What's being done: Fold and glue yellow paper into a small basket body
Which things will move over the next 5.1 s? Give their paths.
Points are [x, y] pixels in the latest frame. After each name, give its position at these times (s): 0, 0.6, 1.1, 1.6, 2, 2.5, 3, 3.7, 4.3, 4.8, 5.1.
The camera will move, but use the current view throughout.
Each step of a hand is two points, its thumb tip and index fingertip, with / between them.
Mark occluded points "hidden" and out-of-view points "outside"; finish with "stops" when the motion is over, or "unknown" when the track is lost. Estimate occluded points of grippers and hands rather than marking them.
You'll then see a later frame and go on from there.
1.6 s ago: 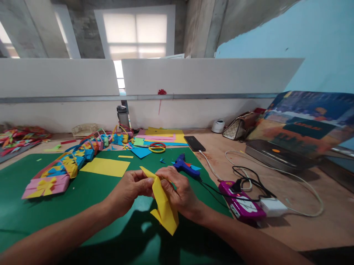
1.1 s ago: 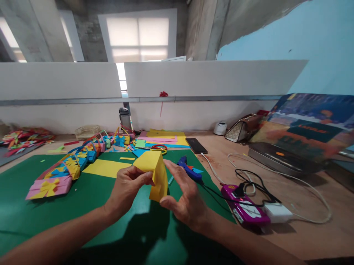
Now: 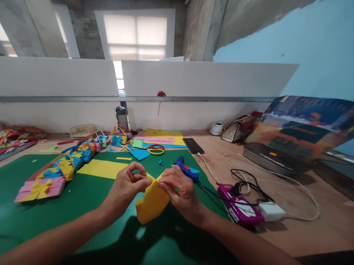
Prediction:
folded yellow paper: [152, 201] [156, 199] [154, 199] [154, 202] [154, 204] [154, 212] [154, 215] [151, 215] [152, 214] [144, 190] [146, 182]
left hand: [154, 179]/[145, 175] [154, 188]/[152, 188] [152, 191]/[158, 193] [151, 190]/[154, 194] [152, 190]/[155, 195] [154, 192]/[154, 199] [153, 192]/[152, 199] [154, 190]/[151, 195] [154, 189]/[156, 195] [148, 168]/[147, 174] [142, 161]/[140, 166]
right hand: [161, 181]/[158, 185] [164, 183]/[161, 184] [162, 186]/[160, 188] [162, 191]/[161, 195] [164, 191]/[160, 196] [162, 193]/[162, 199] [161, 192]/[162, 198] [160, 192]/[160, 198] [159, 190]/[159, 196] [152, 169]/[153, 176] [154, 164]/[156, 170]

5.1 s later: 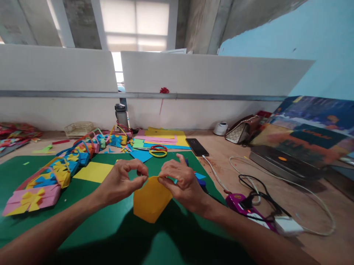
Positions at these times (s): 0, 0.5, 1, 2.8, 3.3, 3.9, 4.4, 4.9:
folded yellow paper: [152, 199] [150, 197] [150, 185] [153, 173] [151, 170] stops
blue hot glue gun: [195, 176] [195, 176] [195, 176] hidden [195, 191] [191, 188] [190, 191] [194, 175]
left hand: [146, 173]/[144, 180] [152, 182]/[152, 189] [147, 174]/[148, 179] [144, 188]/[155, 172] [147, 190]/[156, 184] [147, 193]/[154, 187] [148, 192]/[154, 189] [146, 181]/[151, 179]
right hand: [159, 177]/[162, 184] [158, 184]/[157, 189] [169, 176]/[167, 180] unknown

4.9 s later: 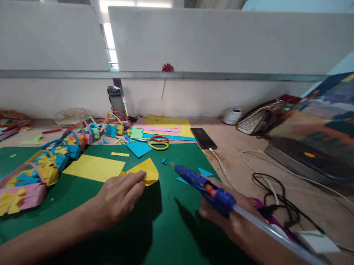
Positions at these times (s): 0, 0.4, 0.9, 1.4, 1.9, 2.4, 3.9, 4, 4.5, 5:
folded yellow paper: [144, 172] [140, 176] [152, 210] outside outside outside [150, 258] [151, 258] [149, 254] [149, 247]
blue hot glue gun: [206, 188] [185, 174] [174, 184] stops
left hand: [139, 189]/[146, 184] [132, 173]/[131, 179] [139, 200]/[139, 208] [148, 224]/[144, 231] [154, 229]/[159, 239] [152, 230]/[156, 242] [152, 217]/[152, 229] [153, 221]/[155, 231] [153, 217]/[154, 225] [154, 215]/[149, 223]
right hand: [198, 203]/[192, 177] [195, 179]/[190, 160] [185, 183]/[180, 171] [159, 222]/[160, 228] [163, 224]/[162, 235] [165, 224]/[162, 236] [161, 219]/[160, 228] [160, 219]/[160, 225] [161, 216]/[163, 227] [162, 212]/[165, 222]

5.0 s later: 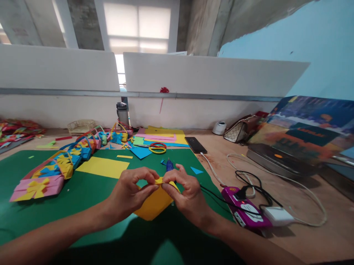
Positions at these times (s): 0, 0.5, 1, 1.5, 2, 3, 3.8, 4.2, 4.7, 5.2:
folded yellow paper: [154, 202] [161, 194] [164, 202] [142, 186] [143, 179] [156, 196] [153, 193] [146, 184] [146, 188] [146, 187]
left hand: [157, 182]/[154, 187] [142, 163]/[149, 154] [146, 172]/[156, 164] [139, 175]/[142, 165] [141, 168]/[135, 167] [150, 181]/[152, 178] [152, 183]/[150, 174] [145, 177]/[143, 172] [145, 180]/[146, 181] [143, 176]/[146, 185]
right hand: [162, 182]/[165, 188] [170, 164]/[171, 170] [156, 165]/[160, 171] [153, 162]/[153, 163] [147, 180]/[148, 170] [154, 171]/[153, 178] [154, 176]/[150, 177] [143, 198]/[147, 172] [164, 190]/[151, 172] [164, 191]/[151, 173]

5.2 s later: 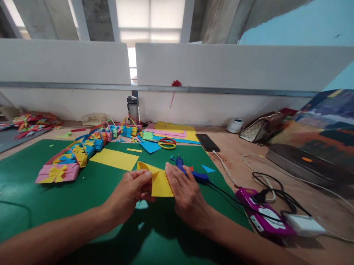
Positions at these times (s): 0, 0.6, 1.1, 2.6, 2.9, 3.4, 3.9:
folded yellow paper: [158, 182] [163, 186] [164, 187] [162, 191] [163, 196] [165, 198] [166, 200]
left hand: [156, 171]/[158, 180] [161, 178]/[159, 187] [162, 179]/[155, 188] [151, 173]/[159, 174] [153, 180]/[160, 181] [159, 187]/[167, 187] [162, 191]/[171, 197]
right hand: [176, 187]/[163, 168] [174, 192]/[164, 171] [174, 193]/[162, 173] [177, 193]/[164, 177] [176, 197]/[164, 191] [179, 193]/[167, 191] [180, 195]/[169, 192]

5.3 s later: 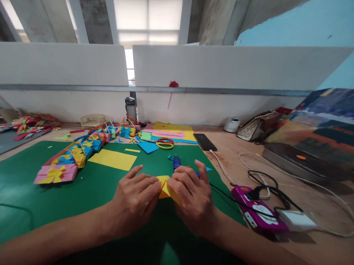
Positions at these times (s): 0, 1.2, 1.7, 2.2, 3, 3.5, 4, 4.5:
folded yellow paper: [165, 188] [164, 200] [164, 199] [165, 197] [158, 193] [164, 198] [164, 200] [163, 203]
left hand: [158, 189]/[164, 188] [156, 186]/[161, 192] [157, 187]/[162, 189] [158, 190]/[164, 190] [152, 177]/[162, 179] [155, 181]/[164, 185] [155, 178]/[156, 174] [160, 183]/[162, 188]
right hand: [176, 185]/[167, 185] [175, 184]/[167, 183] [174, 188]/[167, 185] [173, 189]/[165, 185] [160, 211]/[162, 180] [167, 184]/[166, 187] [170, 181]/[171, 186] [167, 183]/[167, 190]

